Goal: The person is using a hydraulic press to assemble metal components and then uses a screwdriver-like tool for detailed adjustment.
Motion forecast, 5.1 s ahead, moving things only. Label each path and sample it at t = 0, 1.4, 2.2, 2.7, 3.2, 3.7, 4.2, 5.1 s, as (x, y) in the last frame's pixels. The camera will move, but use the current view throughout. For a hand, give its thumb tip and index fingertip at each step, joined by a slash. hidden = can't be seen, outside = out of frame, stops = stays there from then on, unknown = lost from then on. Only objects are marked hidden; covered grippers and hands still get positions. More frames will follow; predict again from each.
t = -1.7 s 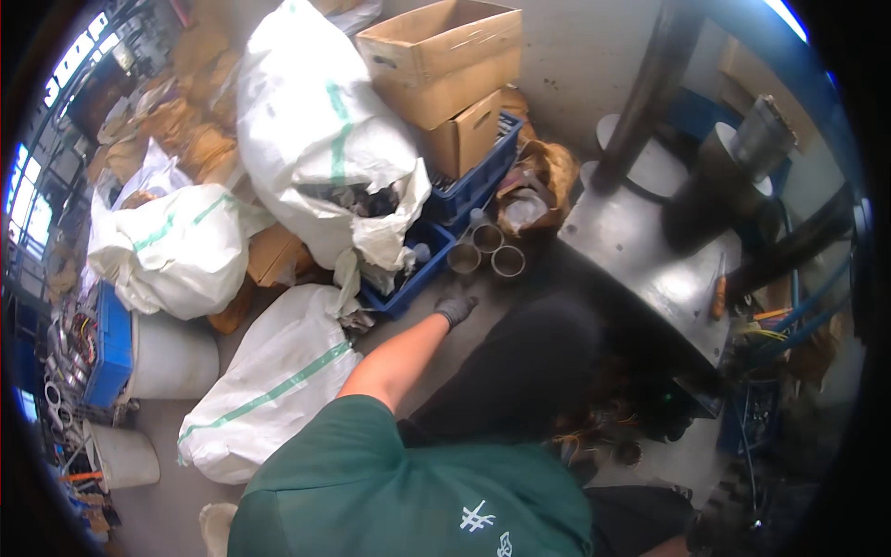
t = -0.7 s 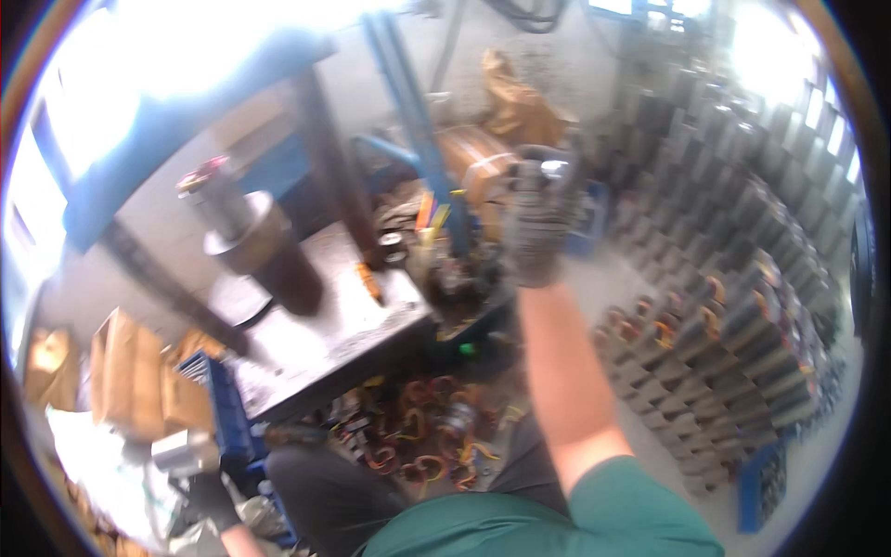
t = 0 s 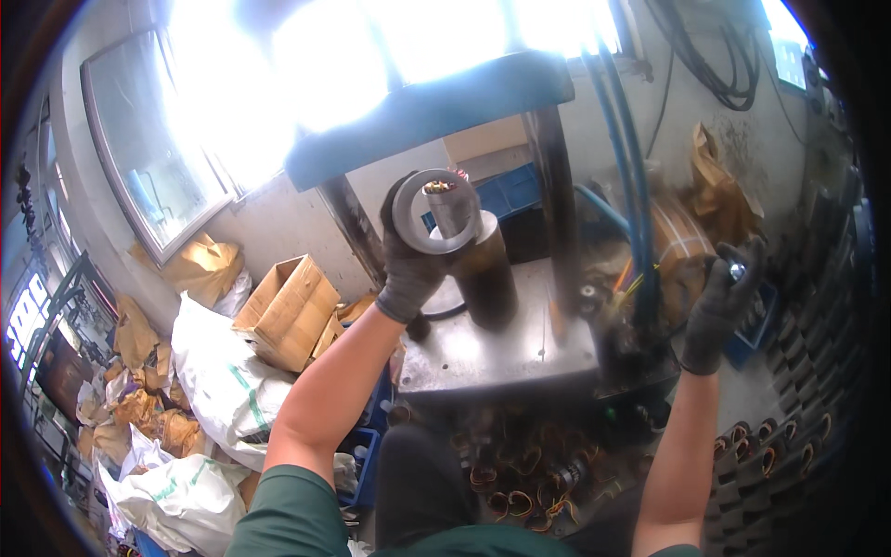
shiny steel sleeve: (436, 212) (433, 148) (434, 150) (450, 152) (445, 150) (448, 151) (452, 153) (451, 158)
press lever with metal knob: (717, 283) (701, 320) (687, 351) (676, 406) (669, 412) (669, 410) (672, 383) (667, 413)
left hand: (477, 231)/(420, 181) (451, 144)/(420, 141) (453, 149)/(416, 147) (477, 194)/(450, 184) (474, 192)/(451, 185) (479, 197)/(449, 184) (479, 194)/(451, 182) (486, 195)/(454, 173)
right hand: (726, 262)/(753, 235) (736, 259)/(741, 233) (713, 301)/(717, 276) (691, 485)/(695, 472) (680, 478)/(684, 479) (684, 478)/(687, 476) (715, 396)/(711, 385) (678, 486)/(682, 481)

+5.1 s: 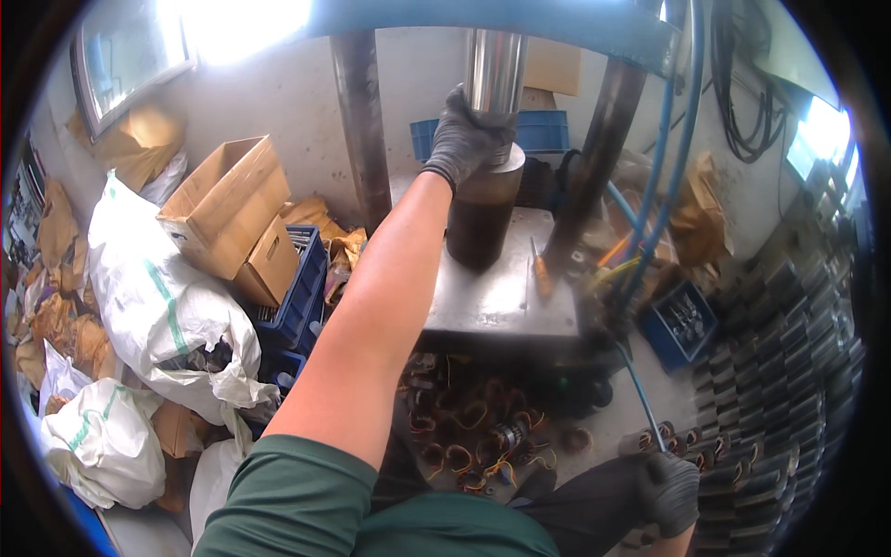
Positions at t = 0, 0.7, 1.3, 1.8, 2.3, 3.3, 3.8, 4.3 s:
shiny steel sleeve: (494, 72) (495, 84) (493, 92) (495, 100) (494, 105) (498, 108) (491, 107) (491, 151)
press lever with metal knob: (643, 400) (644, 401) (644, 401) (649, 388) (649, 389) (654, 392) (683, 330) (693, 346)
left hand: (519, 125)/(486, 89) (505, 116)/(477, 95) (515, 121)/(478, 99) (510, 126)/(477, 109) (505, 128)/(477, 117) (508, 134)/(477, 121) (511, 125)/(464, 92) (516, 186)/(466, 140)
right hand: (646, 470)/(649, 466) (644, 470)/(655, 472) (645, 473)/(648, 467) (659, 457)/(660, 442) (661, 463)/(658, 446) (669, 465)/(662, 450) (726, 278)/(735, 266) (723, 316)/(733, 292)

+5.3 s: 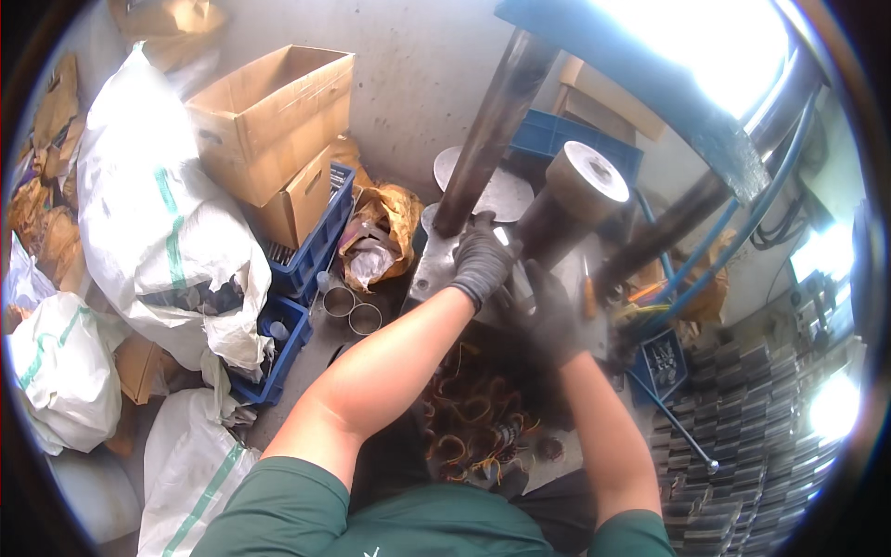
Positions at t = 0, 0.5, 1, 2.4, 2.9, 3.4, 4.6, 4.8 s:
shiny steel sleeve: (514, 272) (520, 284) (522, 283) (549, 386) (636, 514) outside hidden hidden
wound stator with colored wires: hidden hidden hidden hidden (643, 532) outside hidden hidden
left hand: (510, 237)/(483, 214) (514, 242)/(500, 225) (511, 226)/(497, 225) (576, 358)/(583, 353) (564, 392)/(576, 382) (508, 428)/(531, 432) (558, 374)/(569, 370) (557, 375)/(566, 365)
right hand: (506, 311)/(533, 261) (517, 324)/(544, 270) (526, 316)/(540, 266) (562, 352)/(552, 342) (635, 548)/(641, 532) outside (559, 425)/(563, 413) (495, 420)/(511, 402)

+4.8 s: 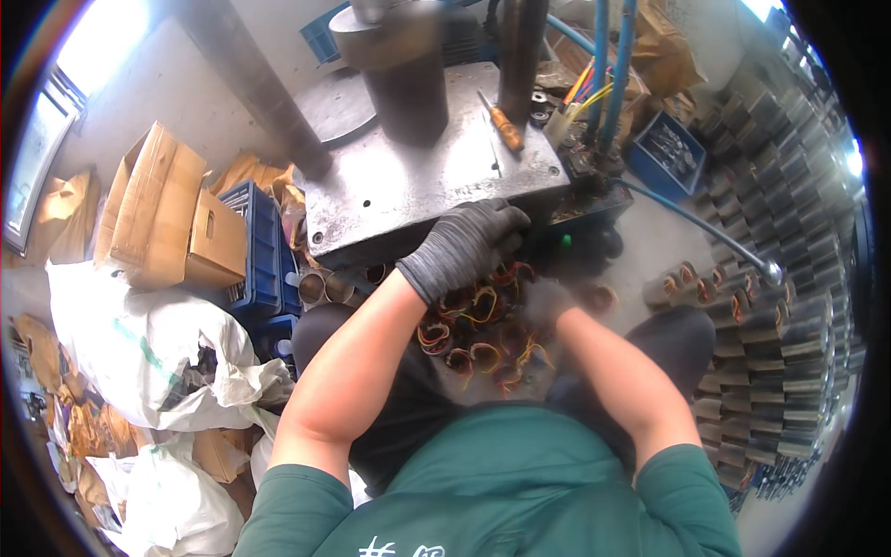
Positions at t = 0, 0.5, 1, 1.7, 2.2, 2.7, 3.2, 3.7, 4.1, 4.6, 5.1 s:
wound stator with colored wires: hidden hidden hidden (416, 182) (354, 177) stops
wound stator with colored wires: hidden hidden hidden (556, 265) (574, 229) (537, 219) (529, 222) (521, 222) (514, 226) (513, 221) (523, 221)
left hand: (508, 237)/(513, 220) (514, 264)/(519, 246) (507, 304)/(523, 245) (444, 202)/(414, 165) (416, 188)/(392, 146) (542, 266)/(510, 192) (513, 245)/(517, 194) (500, 228)/(510, 210) (512, 224)/(500, 192) (508, 225)/(488, 199) (519, 223)/(497, 200)
right hand: (506, 308)/(515, 279) (509, 323)/(503, 287) (504, 284)/(509, 265) (569, 252)/(572, 211) (589, 201)/(586, 175) (577, 175)/(546, 172) (561, 186)/(527, 190) (545, 196)/(520, 205) (528, 223)/(521, 207) (516, 230)/(518, 208) (526, 233)/(524, 205)

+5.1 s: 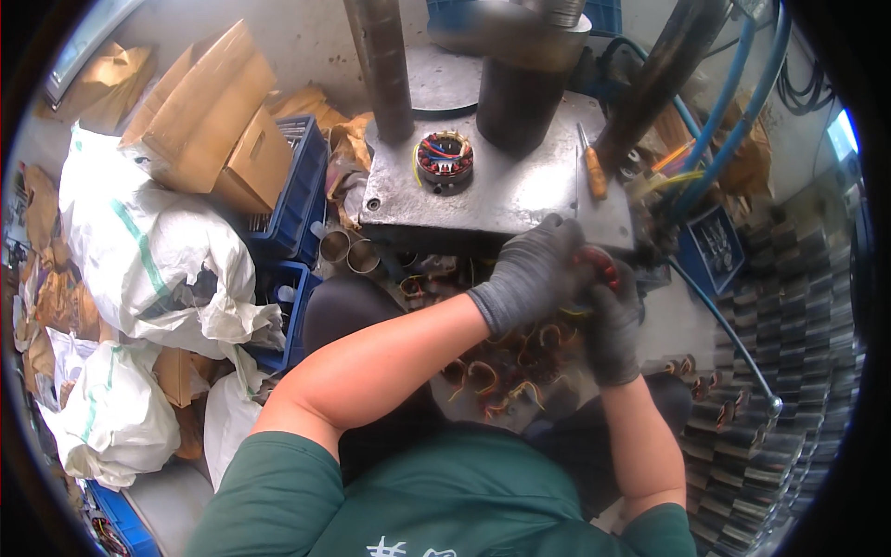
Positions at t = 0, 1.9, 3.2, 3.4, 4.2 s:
wound stator with colored wires: (592, 273) (612, 32) outside outside outside
left hand: (587, 272)/(573, 241) (594, 39)/outside outside outside (352, 377)/(341, 370)
right hand: (591, 286)/(596, 257) (579, 248)/(545, 251) (539, 302)/(522, 290) (557, 303)/(547, 282) (652, 245)/(652, 222)

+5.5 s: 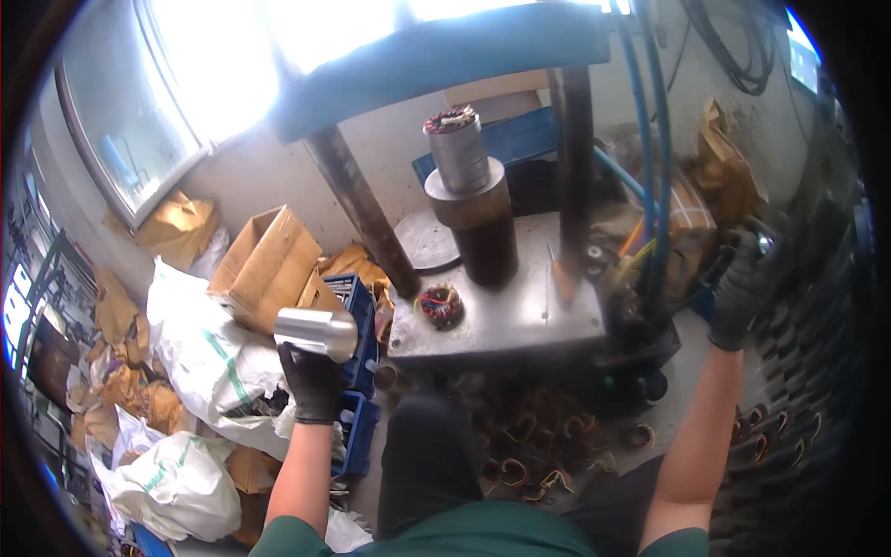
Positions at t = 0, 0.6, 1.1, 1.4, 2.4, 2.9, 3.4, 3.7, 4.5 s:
press lever with metal knob: (738, 262) (727, 259) (727, 262) (730, 261) (706, 335) (683, 387) (686, 386) (687, 385) (694, 365)
shiny steel sleeve: (316, 334) (494, 130) (473, 90) (458, 80) (436, 81) (449, 93) stops
left hand: (287, 348)/(312, 326) (519, 177)/(466, 94) (492, 127)/(459, 68) (467, 75)/(456, 67) (465, 90)/(410, 77) (480, 130)/(442, 125) (486, 135)/(446, 125) (485, 135)/(440, 121) (489, 125)/(452, 106)
right hand: (752, 234)/(774, 211) (746, 240)/(774, 218) (743, 247)/(771, 222) (743, 246)/(769, 218) (744, 313)/(743, 286) (678, 481)/(685, 475) (689, 470)/(697, 464) (692, 470)/(696, 460) (716, 434)/(714, 401)

